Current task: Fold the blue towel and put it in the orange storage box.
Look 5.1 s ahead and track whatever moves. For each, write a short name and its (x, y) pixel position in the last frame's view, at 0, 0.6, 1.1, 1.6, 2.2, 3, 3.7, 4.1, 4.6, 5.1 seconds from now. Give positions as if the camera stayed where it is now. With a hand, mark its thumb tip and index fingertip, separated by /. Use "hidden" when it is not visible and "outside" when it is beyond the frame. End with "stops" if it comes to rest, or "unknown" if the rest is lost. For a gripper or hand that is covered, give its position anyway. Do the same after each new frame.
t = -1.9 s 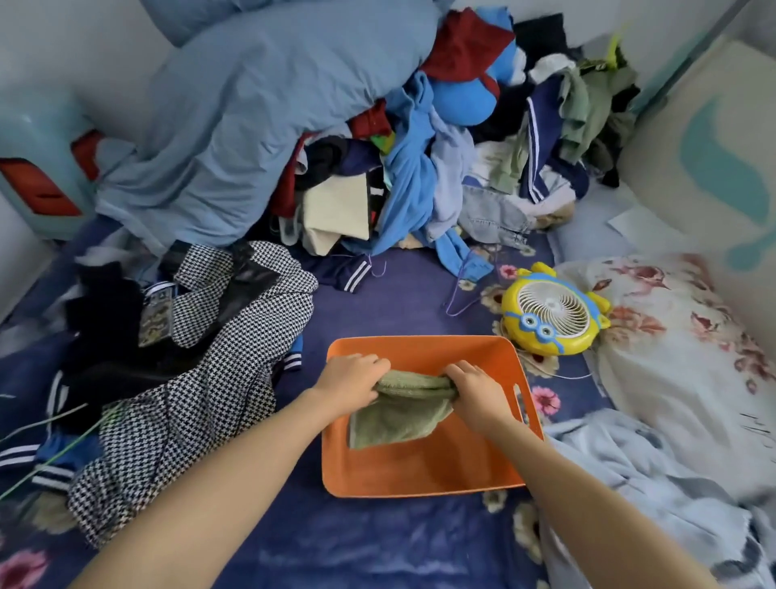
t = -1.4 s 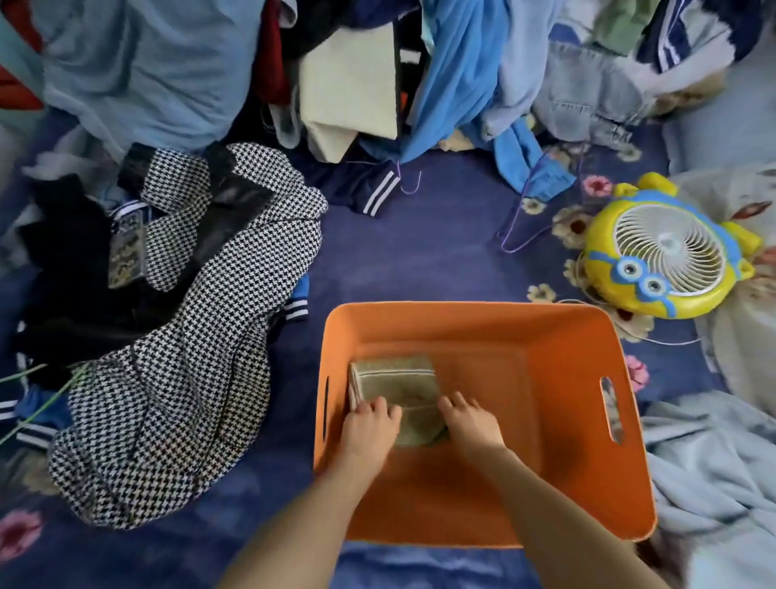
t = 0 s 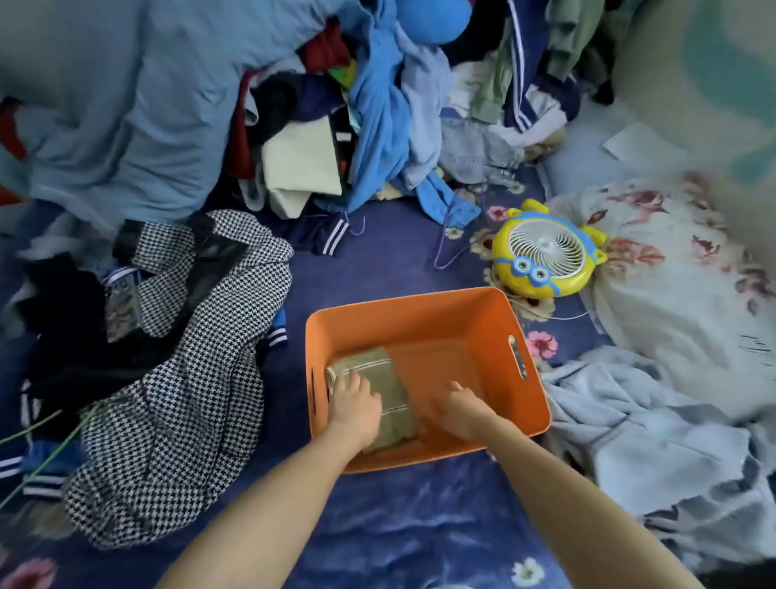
green striped towel: (375, 398) (355, 460) hidden hidden hidden hidden hidden hidden hidden hidden
left hand: (367, 411)/(368, 389) (424, 318)/(432, 288) outside/(764, 380) outside unknown
right hand: (431, 413)/(423, 401) (586, 391)/(583, 342) outside unknown

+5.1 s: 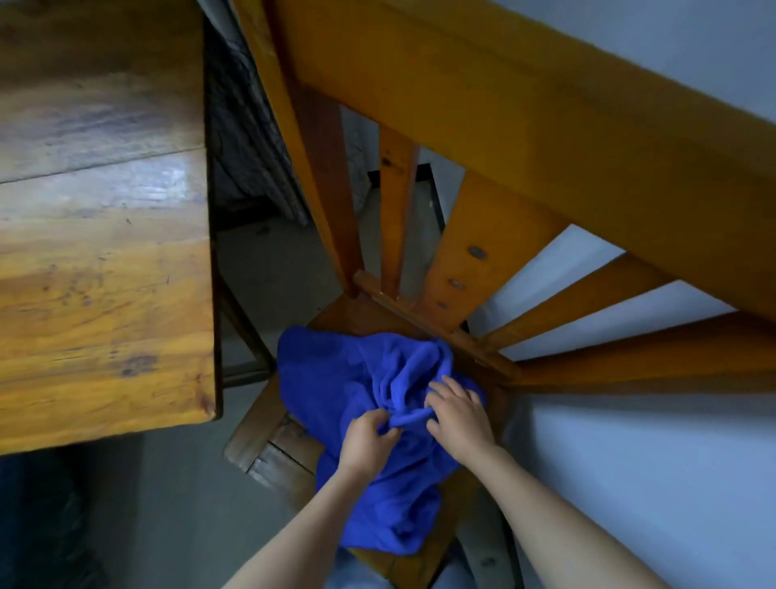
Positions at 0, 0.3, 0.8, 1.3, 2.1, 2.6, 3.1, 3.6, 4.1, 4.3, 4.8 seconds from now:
blue towel with white tag: (400, 407) (415, 423) outside hidden hidden hidden hidden hidden hidden hidden hidden
left hand: (396, 420)/(394, 422) (409, 452)/(405, 444) outside outside unknown
right hand: (427, 411)/(423, 397) (452, 449)/(452, 433) outside unknown

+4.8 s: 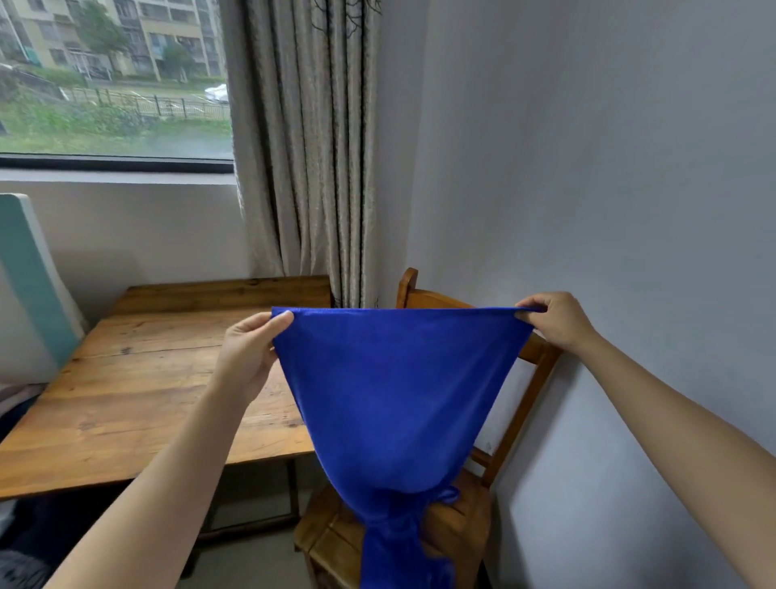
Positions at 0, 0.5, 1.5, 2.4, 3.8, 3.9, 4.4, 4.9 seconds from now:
blue towel with white tag: (394, 401) (405, 312) (418, 424) (407, 513) (408, 528) stops
left hand: (292, 316)/(301, 318) (307, 180)/(304, 177) (322, 352)/(325, 350) (328, 495)/(328, 496) (348, 495)/(349, 498) (346, 495)/(348, 498) (333, 491)/(335, 485) (311, 526)/(323, 511)
right hand: (518, 311)/(511, 310) (547, 187)/(550, 188) (526, 339)/(529, 343) (475, 482)/(478, 489) (449, 466)/(446, 467) (449, 468)/(447, 467) (458, 464)/(456, 459) (487, 489)/(481, 486)

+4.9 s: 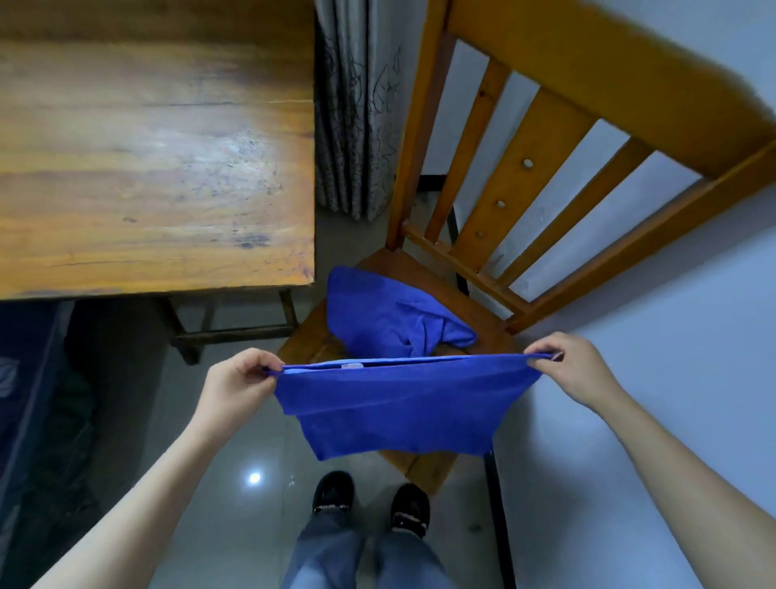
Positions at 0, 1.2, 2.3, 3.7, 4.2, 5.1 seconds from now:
blue towel with white tag: (403, 401) (397, 448) (413, 385) (402, 397) stops
left hand: (268, 382)/(281, 372) (113, 339)/(115, 325) (302, 333)/(306, 323) (314, 396)/(315, 373) (316, 424)/(311, 427) (331, 406)/(324, 413)
right hand: (528, 358)/(521, 355) (698, 388)/(702, 398) (544, 351)/(538, 349) (497, 401)/(504, 396) (476, 453)/(472, 445) (485, 430)/(482, 430)

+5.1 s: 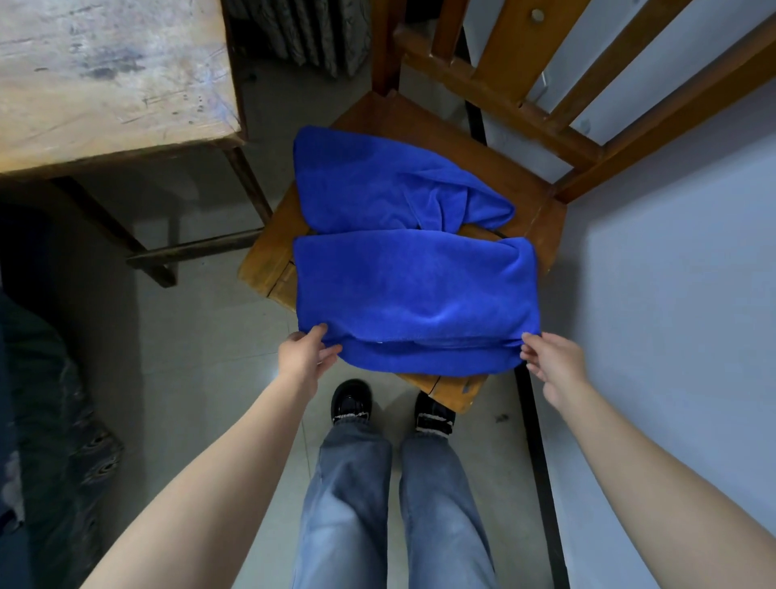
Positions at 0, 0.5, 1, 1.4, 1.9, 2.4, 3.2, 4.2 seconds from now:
blue towel with white tag: (417, 301) (418, 301) (413, 313) (419, 311) (420, 305) (417, 308) (390, 310) (385, 313)
left hand: (324, 324)/(318, 333) (290, 342)/(280, 332) (300, 369)/(287, 348) (322, 267)/(324, 228) (320, 257)/(312, 222) (368, 398)/(363, 350) (315, 297)/(325, 287) (338, 298)/(323, 277)
right hand: (525, 334)/(521, 334) (556, 349)/(555, 344) (525, 358)/(523, 361) (516, 247)/(518, 269) (535, 238)/(548, 236) (520, 332)/(519, 332) (367, 354)/(367, 345) (351, 391)/(349, 358)

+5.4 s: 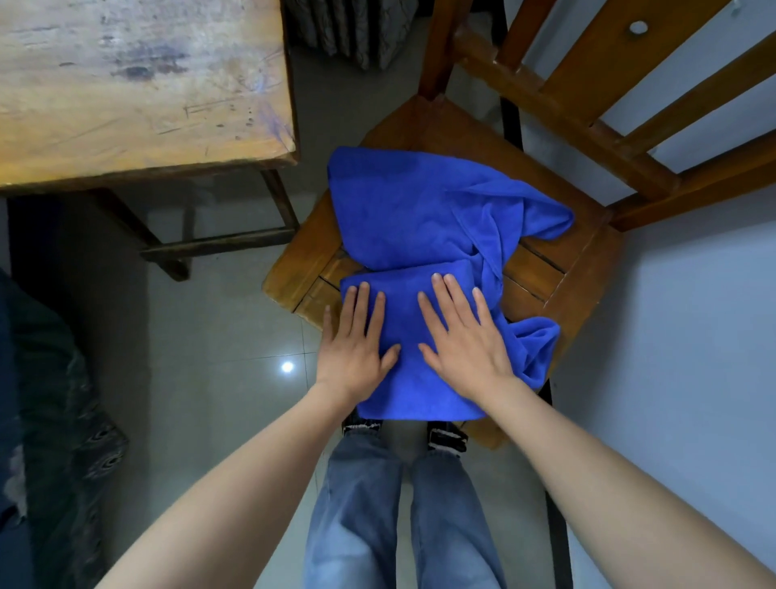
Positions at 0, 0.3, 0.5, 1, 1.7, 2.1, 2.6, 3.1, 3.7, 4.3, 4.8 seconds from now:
blue towel with white tag: (409, 340) (410, 340) (409, 338) (409, 333) (409, 344) (492, 364) hidden hidden hidden hidden hidden
left hand: (397, 344)/(374, 294) (397, 347)/(366, 293) (409, 410)/(401, 352) (384, 385)/(399, 348) (408, 439)/(382, 369) (406, 448)/(413, 339) unknown
right hand: (426, 344)/(431, 291) (421, 336)/(428, 289) (436, 393)/(435, 352) (447, 392)/(431, 371) (448, 369)/(432, 362) (643, 430)/(578, 371) unknown

